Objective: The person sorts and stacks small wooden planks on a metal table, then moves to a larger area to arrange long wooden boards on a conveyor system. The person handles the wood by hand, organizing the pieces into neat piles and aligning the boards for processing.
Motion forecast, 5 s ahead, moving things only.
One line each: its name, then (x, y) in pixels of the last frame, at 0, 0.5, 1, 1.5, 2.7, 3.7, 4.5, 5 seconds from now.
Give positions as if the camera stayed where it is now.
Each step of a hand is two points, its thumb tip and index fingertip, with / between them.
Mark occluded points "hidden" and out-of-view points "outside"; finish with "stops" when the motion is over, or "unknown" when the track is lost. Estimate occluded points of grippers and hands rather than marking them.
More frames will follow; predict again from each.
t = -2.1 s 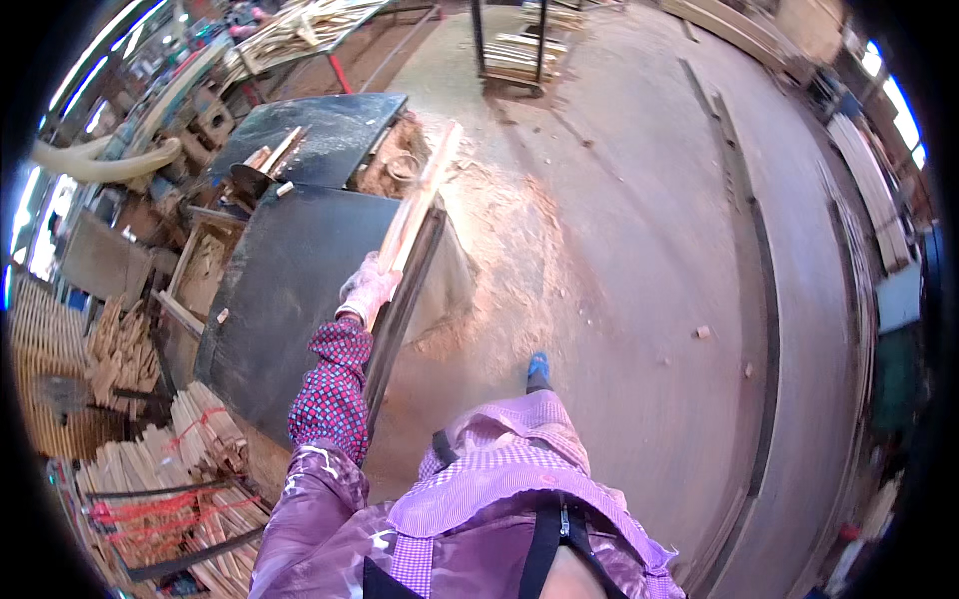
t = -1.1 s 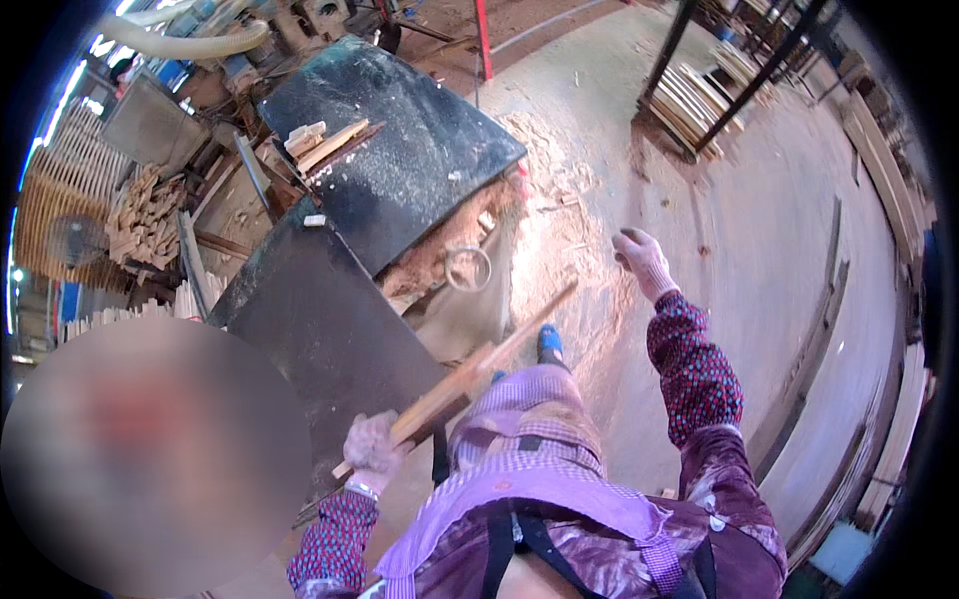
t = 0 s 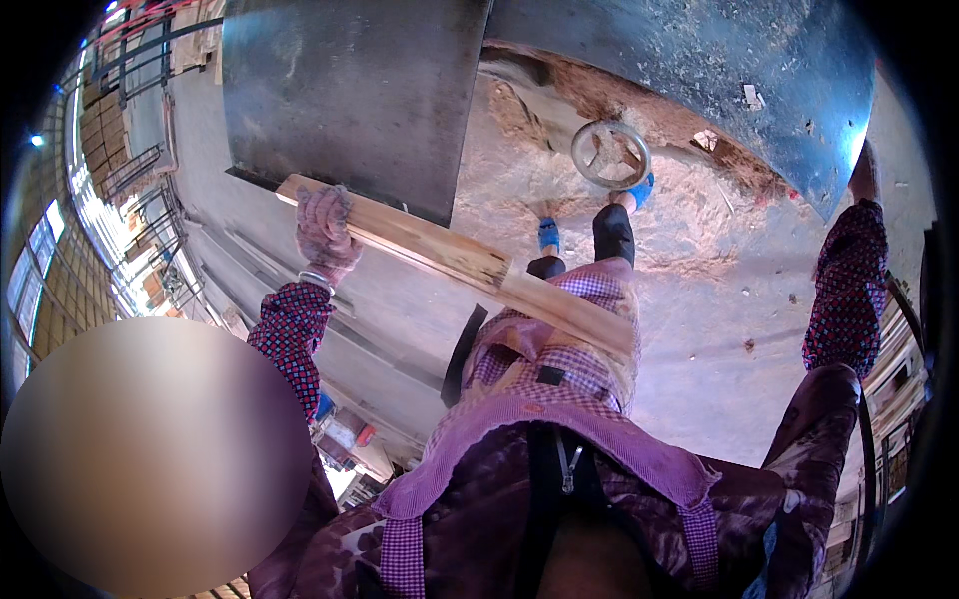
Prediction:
pair of wooden planks: (402, 235) (401, 221) (405, 205) (403, 190) hidden outside (306, 173) (349, 161)
dark metal sliding saw table: (348, 97) (348, 97) (294, 84) (297, 88) hidden outside (368, 62) (368, 62)
left hand: (356, 227)/(348, 196) (365, 235)/(358, 191) (390, 221)/(381, 190) (396, 207)/(384, 174) unknown
right hand: (847, 140)/(845, 126) (847, 160)/(835, 155) (548, 298)/(539, 303) (492, 267)/(486, 270) (466, 220)/(464, 221) (470, 148)/(495, 139) (271, 204)/(308, 153) (322, 179)/(346, 152)

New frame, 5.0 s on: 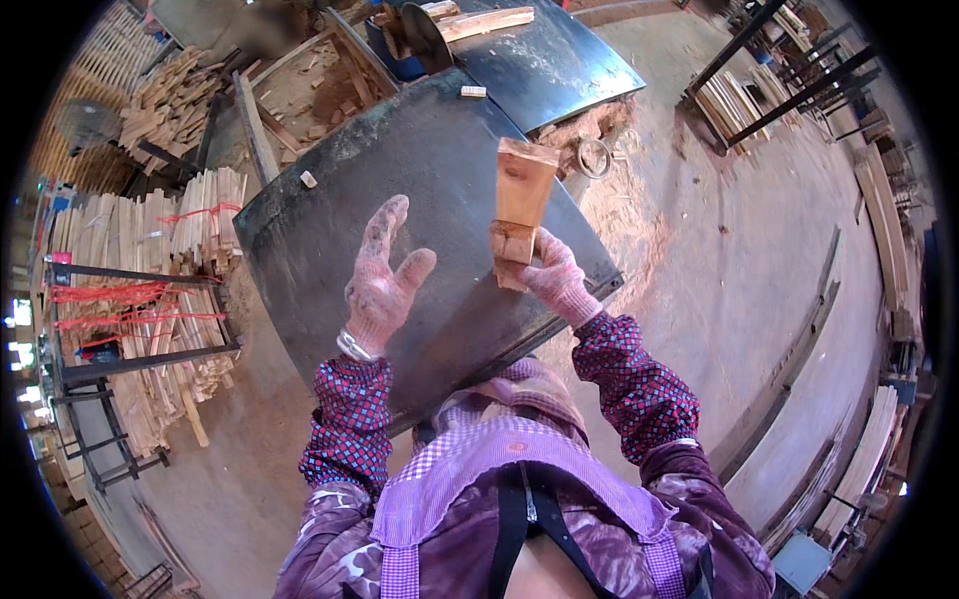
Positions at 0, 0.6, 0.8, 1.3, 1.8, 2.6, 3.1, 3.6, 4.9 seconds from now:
pair of wooden planks: (518, 217) (541, 283) (548, 284) (558, 289) (542, 299) (449, 148) (386, 74) (384, 59) (479, 278)
dark metal sliding saw table: (420, 247) (420, 247) (420, 247) (420, 247) (423, 228) (345, 131) (314, 76) (312, 75) (421, 189)
left hand: (432, 253)/(396, 200) (519, 307)/(507, 267) (534, 304)/(525, 278) (549, 317)/(534, 280) (531, 328)/(510, 302) (439, 173)/(419, 148) (377, 93)/(365, 74) (371, 83)/(358, 70) (479, 306)/(453, 285)
right hand: (499, 263)/(503, 229) (536, 290)/(531, 278) (543, 290)/(542, 277) (550, 371)/(557, 353) (502, 359)/(497, 357) (435, 299)/(432, 294) (488, 335)/(491, 329) (508, 350)/(507, 337) (665, 170)/(656, 165)

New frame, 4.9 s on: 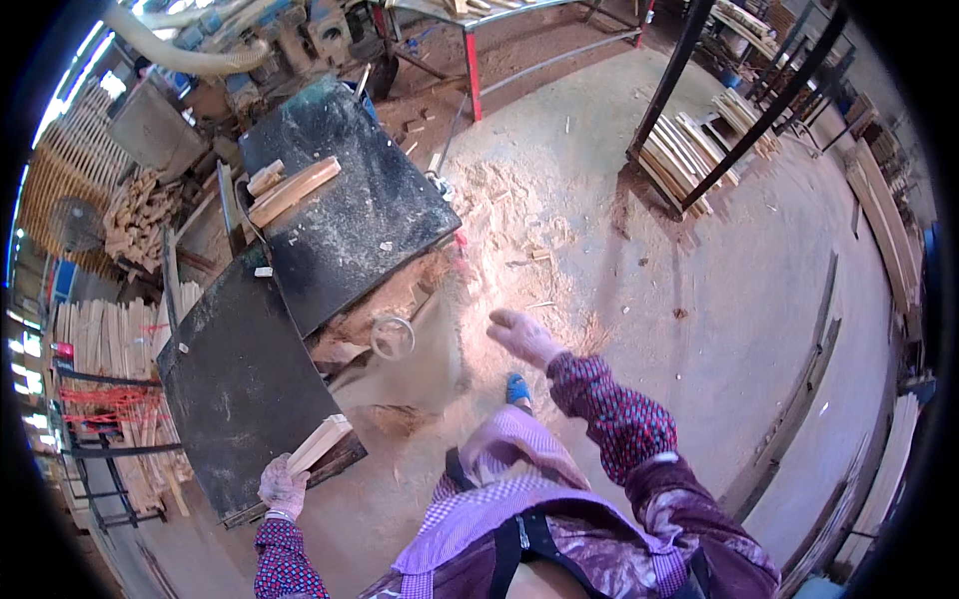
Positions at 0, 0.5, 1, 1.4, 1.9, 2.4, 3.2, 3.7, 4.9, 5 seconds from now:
pair of wooden planks: (309, 451) (396, 358) (447, 284) (450, 175) (432, 150) (409, 176) (448, 176) (449, 169) (559, 17) (574, 27)
bunch of short wood offcuts: (288, 189) (288, 189) (288, 189) (288, 189) (288, 189) (288, 189) (289, 176) (299, 74) hidden hidden
left hand: (305, 475)/(286, 457) (412, 396)/(385, 380) (471, 286)/(469, 293) (488, 194)/(454, 206) (457, 180)/(426, 189) (427, 212)/(393, 203) (479, 202)/(457, 210) (488, 173)/(463, 193) (535, 35)/(526, 23) (537, 34)/(530, 24)
right hand: (492, 329)/(494, 315) (476, 219)/(470, 200) (467, 224)/(458, 224) (447, 131)/(429, 146) (445, 114)/(415, 107) (453, 154)/(440, 155) (349, 146)/(351, 143) (328, 67)/(333, 65) (547, 18)/(545, 27) (574, 30)/(568, 36)

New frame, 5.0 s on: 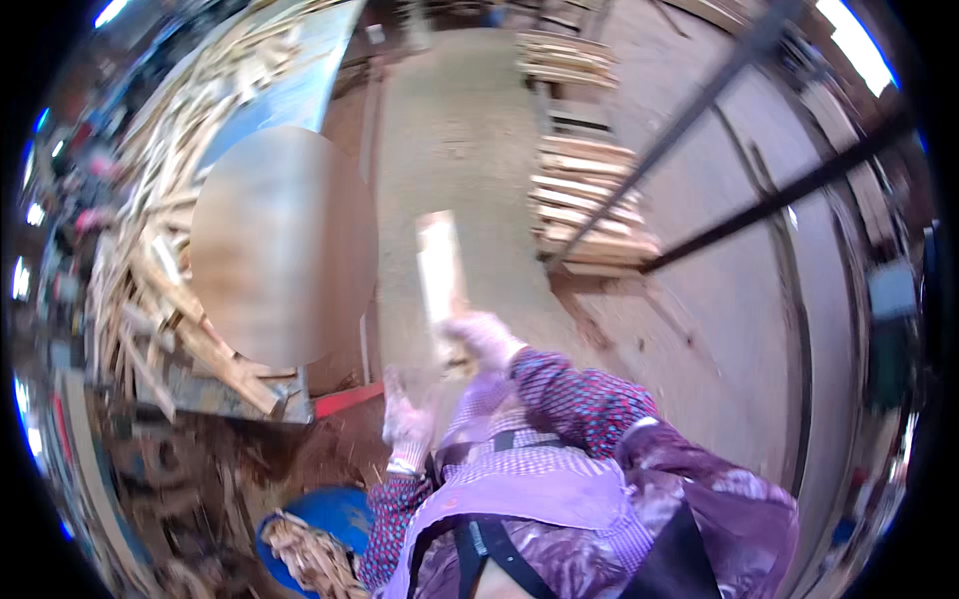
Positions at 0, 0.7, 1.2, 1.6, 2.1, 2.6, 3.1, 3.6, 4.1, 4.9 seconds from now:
large bundle of wooden slats: hidden (203, 266) (203, 266) (190, 262) (198, 253) (196, 256) (237, 278) (232, 281) (177, 225) (547, 191)
left hand: (441, 391)/(391, 363) (291, 342)/(276, 353) (240, 330)/(214, 345) (237, 376)/(231, 387) (148, 274)/(153, 296) (193, 270)/(189, 297) (237, 315)/(258, 330) (240, 330)/(257, 334) (173, 321)/(188, 329) (512, 172)/(513, 187)
right hand: (464, 314)/(456, 318) (517, 225)/(515, 227) (212, 242)/(224, 233) (212, 271)/(218, 247) (193, 207)/(204, 199) (188, 237)/(201, 223) (260, 263)/(266, 234) (239, 264)/(255, 265) (192, 233)/(201, 238) (544, 225)/(544, 232)

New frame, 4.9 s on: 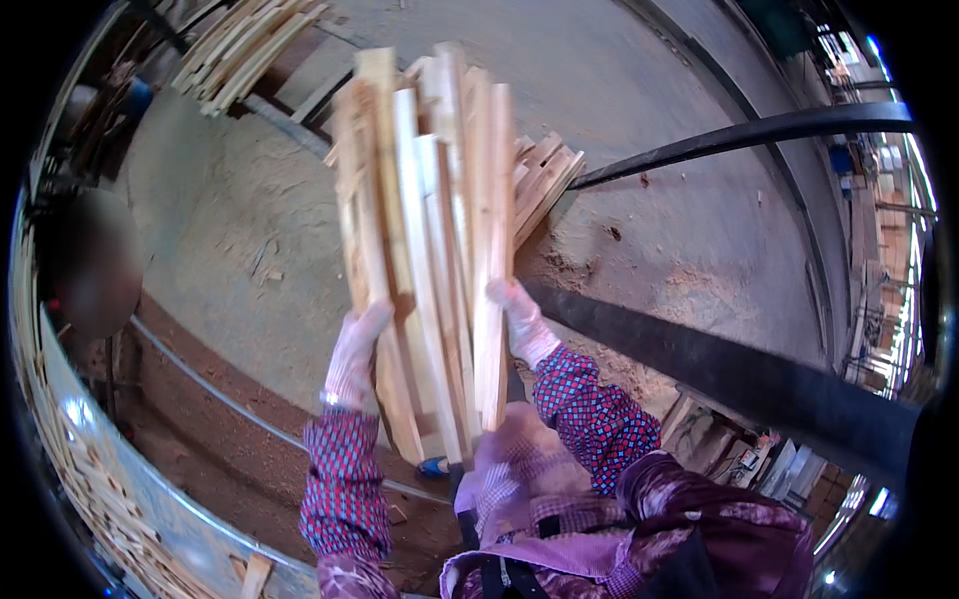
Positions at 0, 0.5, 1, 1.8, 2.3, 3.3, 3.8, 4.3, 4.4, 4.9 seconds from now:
large bundle of wooden slats: (430, 247) (504, 194) (468, 158) stops
small bundle of wooden slats: hidden hidden hidden outside outside outside outside outside (362, 590) outside
left hand: (383, 304)/(397, 298) (486, 257)/(469, 220) (435, 315)/(402, 313) outside outside outside outside outside outside outside
right hand: (492, 286)/(478, 273) (491, 281)/(519, 282) (430, 262)/(434, 253) (313, 574)/(286, 561) (309, 568)/(287, 546) outside outside outside outside/(374, 585) outside

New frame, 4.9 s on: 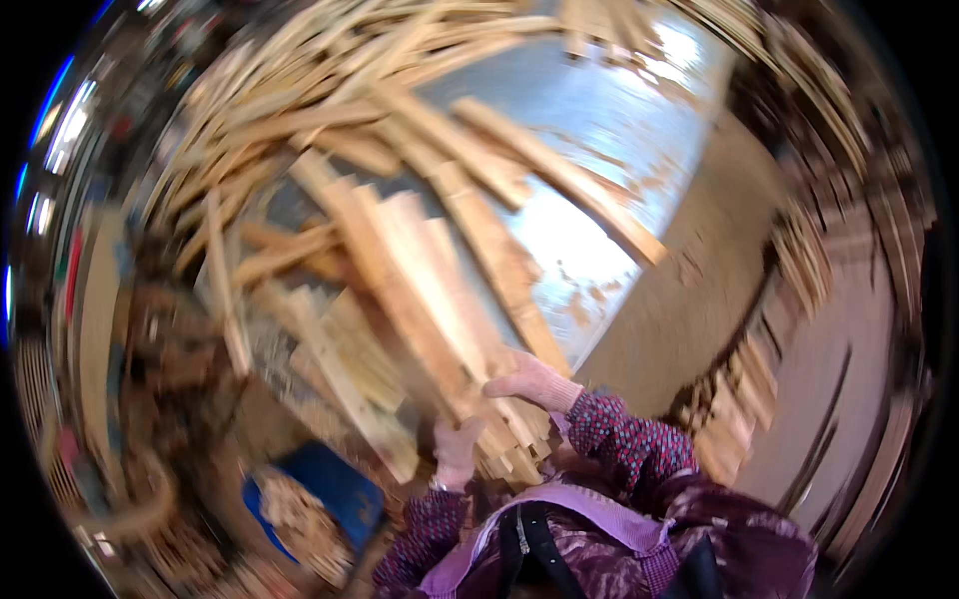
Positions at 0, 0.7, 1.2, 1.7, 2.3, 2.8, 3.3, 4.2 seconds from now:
small bundle of wooden slats: (427, 322) (728, 354) (726, 463) (725, 451) (719, 437) (714, 452) (698, 462) (707, 447)
left hand: (478, 421)/(467, 406) (725, 401)/(716, 379) (709, 443)/(719, 427) (682, 409)/(686, 390) (604, 420)/(591, 401) (605, 421)/(591, 407) (607, 423)/(592, 412) (676, 449)/(669, 426)
right hand: (487, 396)/(480, 367) (726, 400)/(722, 385) (706, 447)/(697, 464) (718, 439)/(716, 457) (716, 394)/(716, 406) (708, 426)/(707, 448) (687, 467)/(685, 475) (707, 442)/(711, 449)

